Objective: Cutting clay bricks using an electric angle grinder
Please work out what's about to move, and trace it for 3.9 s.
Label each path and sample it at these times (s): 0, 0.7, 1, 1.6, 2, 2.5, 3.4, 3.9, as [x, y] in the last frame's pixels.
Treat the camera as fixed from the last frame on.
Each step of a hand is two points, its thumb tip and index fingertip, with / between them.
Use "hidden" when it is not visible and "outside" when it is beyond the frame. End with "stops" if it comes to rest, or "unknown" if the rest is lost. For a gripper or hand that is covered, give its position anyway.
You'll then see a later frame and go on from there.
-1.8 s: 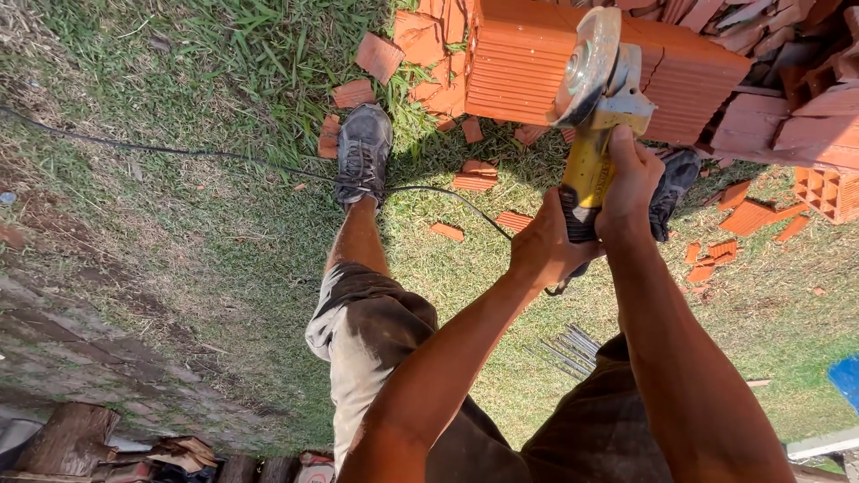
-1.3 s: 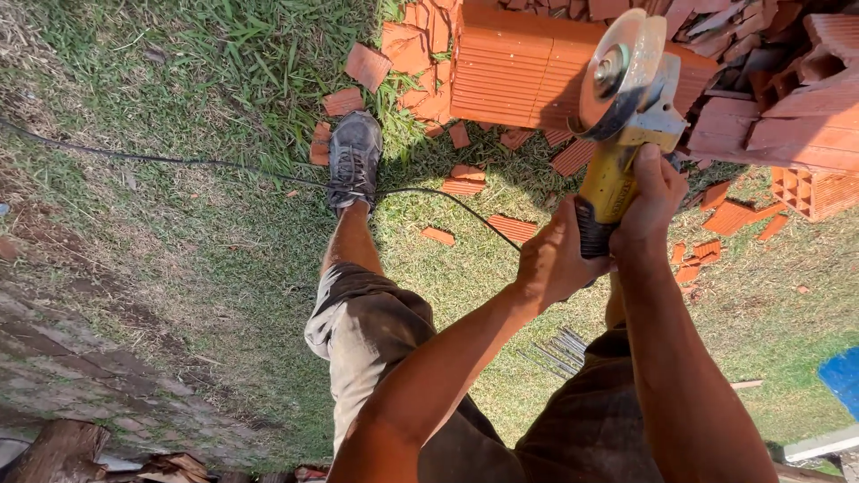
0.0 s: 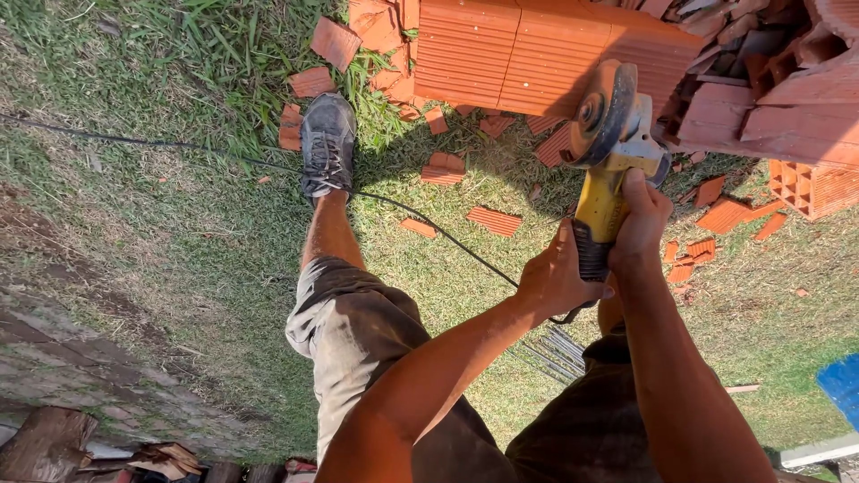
yellow angle grinder: [608, 177] [613, 162] [616, 154] [617, 152] [619, 151] [619, 148] [648, 127] [638, 369]
left hand: [612, 292]/[573, 225] [614, 282]/[578, 208] [619, 276]/[588, 212] [621, 271]/[588, 209] [622, 269]/[588, 205] [627, 268]/[586, 203] [666, 290]/[608, 198] outside/[531, 391]
right hand: [627, 168]/[611, 192] [636, 158]/[618, 183] [639, 145]/[620, 176] [640, 143]/[620, 176] [641, 138]/[619, 169] [640, 132]/[622, 173] [664, 126]/[632, 143] [607, 358]/[604, 323]

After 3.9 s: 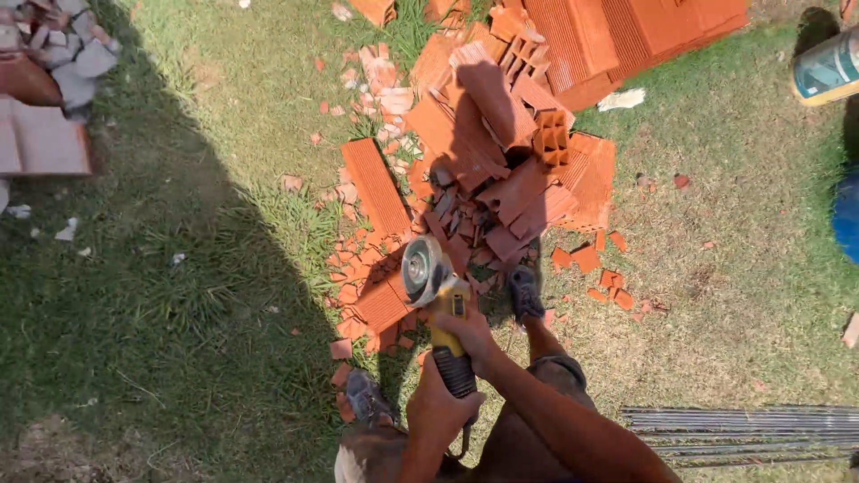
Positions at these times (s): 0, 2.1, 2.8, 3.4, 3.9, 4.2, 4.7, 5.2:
yellow angle grinder: [444, 315] [703, 235] [797, 155] [791, 86] [780, 58] [777, 48] [771, 60] [774, 58]
ribbed hollow clay brick: hidden outside outside outside outside outside outside [728, 5]
left hand: [483, 393]/[432, 348] [753, 261]/[710, 265] [851, 164]/[807, 176] [852, 86]/[808, 104] [840, 49]/[803, 72] [838, 37]/[796, 65] [829, 48]/[791, 77] [838, 47]/[795, 74]
right hand: [435, 320]/[438, 316] outside outside outside outside outside outside outside

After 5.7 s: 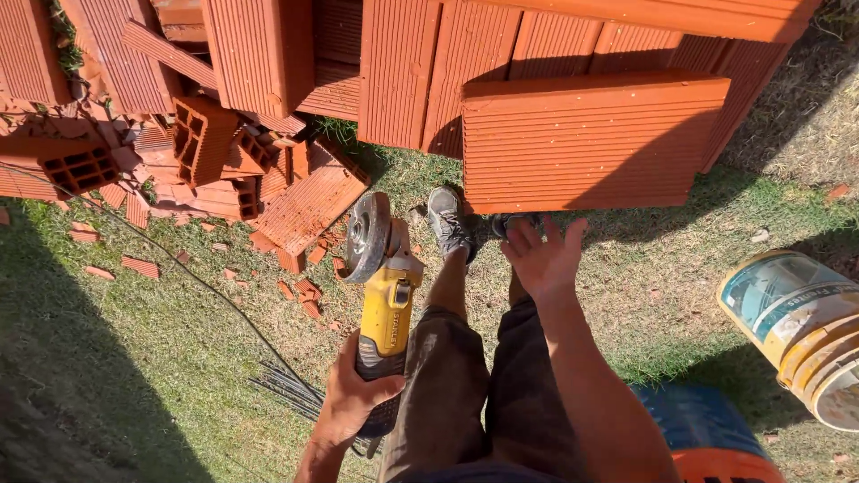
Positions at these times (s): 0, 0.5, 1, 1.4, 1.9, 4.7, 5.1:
yellow angle grinder: [385, 309] [355, 319] [368, 304] [381, 294] [369, 301] hidden [346, 299]
ribbed hollow clay brick: [588, 144] [580, 136] [579, 131] [587, 130] [581, 132] hidden [830, 203]
left hand: [406, 375]/[388, 336] [379, 380]/[368, 350] [387, 369]/[373, 336] [398, 359]/[387, 328] [390, 362]/[372, 335] unknown
right hand: [590, 218]/[550, 219] [596, 183]/[557, 157] [591, 178]/[551, 153] [604, 181]/[576, 179] [702, 109]/[703, 95] unknown

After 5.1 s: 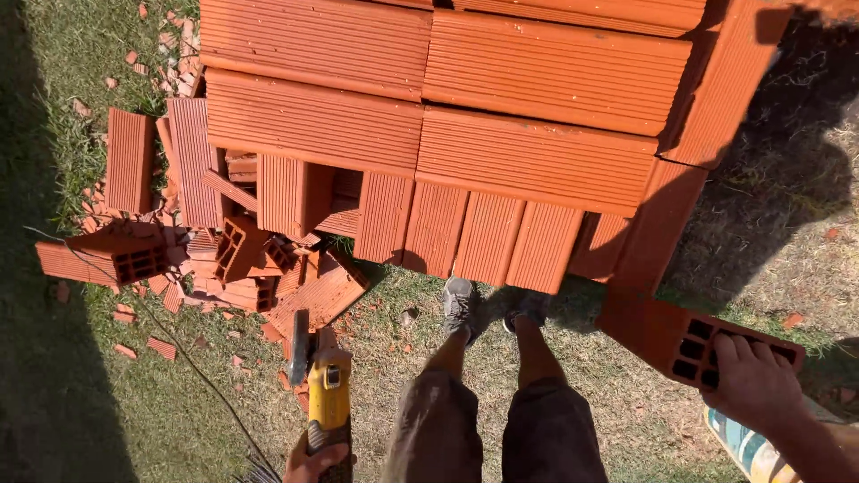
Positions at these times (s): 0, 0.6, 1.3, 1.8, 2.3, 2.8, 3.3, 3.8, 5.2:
yellow angle grinder: [327, 396] [373, 406] [364, 377] [353, 380] [333, 385] [355, 389] [363, 405] [385, 401] [561, 390]
ribbed hollow clay brick: [698, 343] [643, 240] [608, 236] stops
ribbed hollow clay brick: [534, 161] [534, 161] [534, 161] [536, 164] [524, 214] [520, 233] [513, 239] [503, 258] [497, 280]
left hand: [343, 449]/[339, 430] [394, 454]/[381, 431] [384, 429]/[375, 410] [368, 432]/[363, 410] [344, 437]/[342, 413] [361, 449]/[361, 421] [375, 468]/[369, 439] [398, 471]/[391, 431] outside/[541, 436]
right hand: [707, 388]/[719, 344] [699, 245]/[687, 189] [739, 147]/[741, 138] [677, 142]/[683, 135] [604, 274]/[614, 259] [604, 256]/[620, 255] [459, 223]/[480, 179] [484, 252]/[507, 211] [593, 404]/[550, 378]

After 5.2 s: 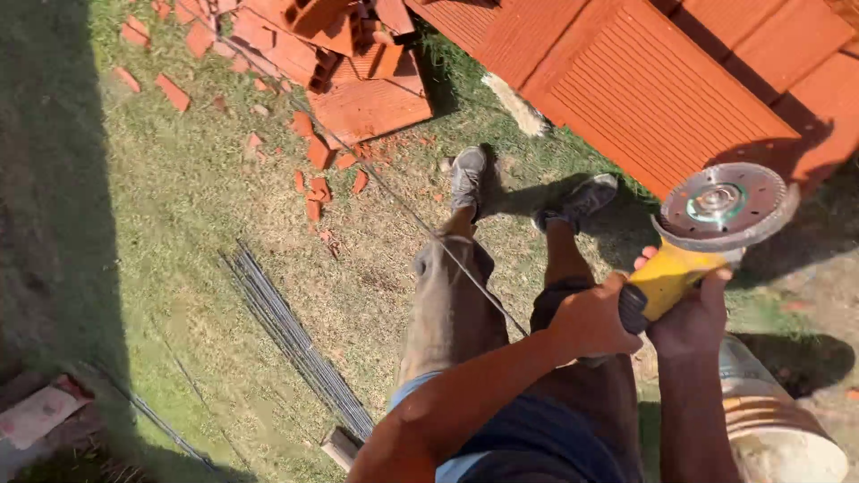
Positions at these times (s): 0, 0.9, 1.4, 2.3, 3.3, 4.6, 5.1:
yellow angle grinder: [685, 255] [590, 253] [586, 252] [604, 254] [605, 231] [583, 237] [587, 234]
left hand: [639, 345]/[626, 291] [570, 321]/[557, 272] [579, 319]/[560, 277] [584, 311]/[563, 270] [585, 287]/[565, 246] [565, 289]/[549, 253] [570, 285]/[551, 250]
right hand: [728, 273]/[664, 244] [598, 261]/[598, 249] [598, 260]/[589, 251] [616, 269]/[624, 253] [616, 240]/[618, 228] [593, 245]/[593, 238] [597, 236]/[607, 231]

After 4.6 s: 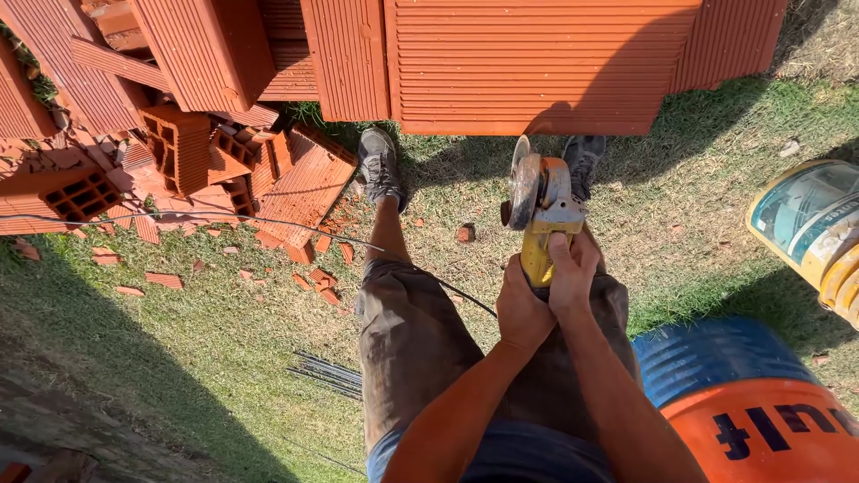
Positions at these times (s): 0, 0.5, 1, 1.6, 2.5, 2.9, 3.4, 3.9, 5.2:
yellow angle grinder: [545, 221] [546, 218] [542, 218] [545, 210] [543, 201] [545, 199] [552, 179] [554, 173] [565, 127]
left hand: [560, 285]/[524, 256] [562, 279]/[523, 251] [561, 278]/[524, 251] [562, 272]/[523, 245] [559, 262]/[521, 237] [561, 264]/[520, 236] [570, 255]/[525, 227] [574, 258]/[528, 229] [583, 225]/[536, 193]
right hand: [557, 229]/[556, 215] [551, 224]/[564, 202] [553, 228]/[561, 210] [556, 216]/[567, 192] [553, 207]/[561, 190] [553, 203]/[553, 192] [559, 179]/[550, 191] [562, 172]/[553, 191] [565, 122]/[555, 151]

